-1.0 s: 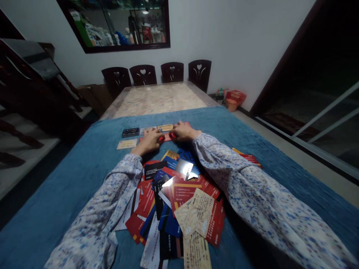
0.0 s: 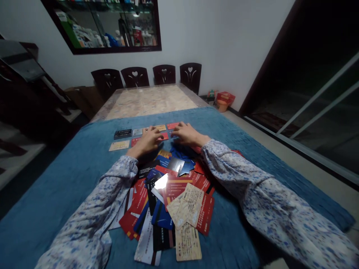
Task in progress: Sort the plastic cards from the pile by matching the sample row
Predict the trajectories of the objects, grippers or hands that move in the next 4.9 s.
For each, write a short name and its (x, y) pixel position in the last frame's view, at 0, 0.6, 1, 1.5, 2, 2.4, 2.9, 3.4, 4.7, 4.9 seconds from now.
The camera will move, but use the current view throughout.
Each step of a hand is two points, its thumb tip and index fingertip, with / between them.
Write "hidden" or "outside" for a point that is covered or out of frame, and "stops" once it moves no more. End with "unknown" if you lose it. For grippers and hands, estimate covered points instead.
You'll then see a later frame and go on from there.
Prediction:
red card with lines of white text: hidden hidden hidden hidden (232, 154) (231, 154) (228, 153) (227, 153) (225, 146) (224, 146)
left hand: (161, 141)/(163, 142) (169, 143)/(170, 145) (186, 147)/(185, 151) (209, 152)/(208, 153) (224, 157)/(226, 153) (228, 159)/(227, 156) (223, 158)/(220, 157) (222, 156)/(217, 156) (213, 143)/(222, 141) (212, 143)/(221, 142)
right hand: (175, 142)/(171, 137) (187, 144)/(184, 141) (203, 147)/(200, 142) (222, 147)/(217, 144) (235, 150)/(230, 147) (235, 152)/(229, 149) (231, 155)/(226, 151) (230, 158)/(225, 153) (234, 150)/(226, 142) (233, 150)/(225, 142)

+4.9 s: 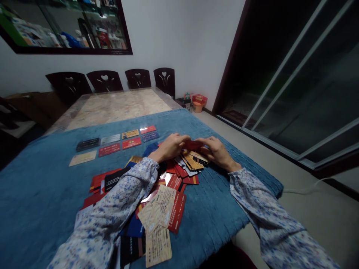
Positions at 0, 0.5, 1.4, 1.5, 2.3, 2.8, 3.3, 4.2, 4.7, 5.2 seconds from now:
red card with lines of white text: (193, 145) (193, 145) (192, 141) (192, 141) (191, 142) (189, 141) (176, 138) (153, 133) (147, 129) (146, 128)
left hand: (183, 144)/(190, 142) (183, 147)/(189, 141) (180, 144)/(187, 138) (181, 144)/(187, 138) (182, 147)/(185, 138) (181, 148)/(183, 140) (170, 145)/(172, 138) (149, 141)/(150, 137) (144, 138)/(145, 135) (143, 135)/(143, 134)
right hand: (201, 148)/(194, 141) (196, 149)/(192, 141) (197, 146)/(196, 137) (197, 147)/(195, 137) (198, 148)/(197, 137) (196, 147)/(195, 138) (185, 143)/(183, 135) (164, 139)/(163, 134) (158, 134)/(156, 130) (154, 133)/(154, 128)

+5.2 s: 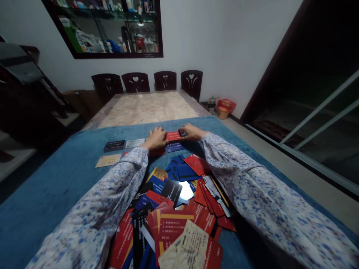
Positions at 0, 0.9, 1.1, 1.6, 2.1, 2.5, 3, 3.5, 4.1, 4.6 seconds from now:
orange card with black text: hidden hidden hidden hidden hidden hidden (238, 174) (238, 174) (242, 177) (244, 180)
left hand: (167, 141)/(166, 139) (167, 142)/(167, 140) (167, 142)/(167, 140) (167, 142)/(168, 140) (169, 138)/(170, 136) (174, 141)/(177, 137) (187, 151)/(190, 146) (211, 164)/(217, 159) (233, 177)/(237, 171) (230, 178)/(233, 174)
right hand: (179, 140)/(179, 134) (181, 139)/(178, 136) (181, 140)/(177, 137) (180, 139)/(177, 136) (190, 137)/(186, 135) (201, 138)/(197, 140) (214, 147)/(211, 149) (233, 161)/(230, 163) (242, 174)/(239, 173) (240, 184)/(234, 175)

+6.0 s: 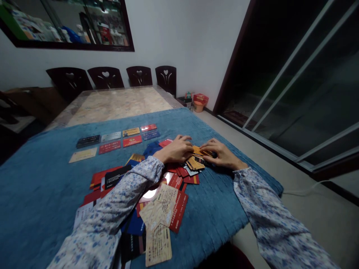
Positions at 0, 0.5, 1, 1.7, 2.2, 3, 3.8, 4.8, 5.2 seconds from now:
orange card with black text: (197, 150) (198, 150) (199, 146) (198, 145) (198, 144) (199, 141) (185, 139) (152, 137) (142, 136)
left hand: (191, 154)/(191, 157) (192, 150)/(190, 154) (190, 145)/(196, 144) (187, 148)/(196, 142) (186, 147)/(194, 140) (184, 145)/(194, 134) (175, 144)/(180, 133) (144, 145)/(148, 135) (135, 144)/(139, 135)
right hand: (202, 156)/(197, 154) (203, 154)/(198, 152) (205, 148)/(200, 145) (204, 148)/(200, 142) (202, 150)/(198, 141) (203, 146)/(201, 136) (191, 145)/(187, 132) (159, 142)/(156, 134) (150, 140)/(146, 133)

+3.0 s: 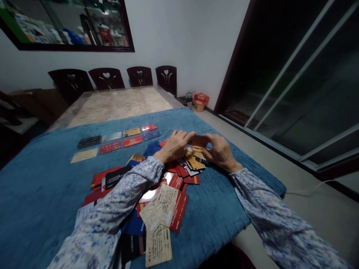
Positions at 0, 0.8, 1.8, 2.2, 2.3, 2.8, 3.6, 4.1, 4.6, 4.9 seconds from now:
orange card with black text: (199, 140) (183, 139) (147, 137) (136, 135) (133, 135) (127, 131) stops
left hand: (185, 145)/(194, 134) (175, 144)/(180, 133) (144, 145)/(148, 135) (135, 144)/(139, 135) (133, 144)/(137, 135) (128, 141)/(130, 136) stops
right hand: (203, 146)/(201, 136) (191, 145)/(187, 132) (159, 143)/(156, 134) (150, 141)/(146, 133) (147, 140)/(144, 132) (142, 137)/(140, 133) stops

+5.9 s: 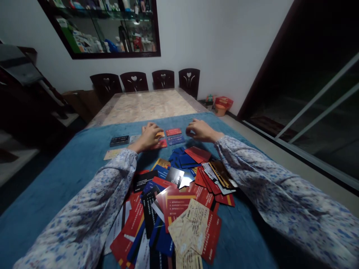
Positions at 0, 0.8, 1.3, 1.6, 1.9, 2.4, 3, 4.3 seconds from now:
left hand: (161, 136)/(164, 134) (184, 151)/(189, 146) (193, 152)/(196, 150) (195, 154)/(197, 151) (193, 155)/(196, 152) (191, 156)/(191, 155) stops
right hand: (189, 134)/(188, 136) (206, 145)/(204, 147) (208, 151)/(206, 151) (204, 153)/(203, 152) (201, 156)/(201, 154) (200, 156)/(199, 155) (200, 157)/(199, 154) (203, 154)/(202, 159)

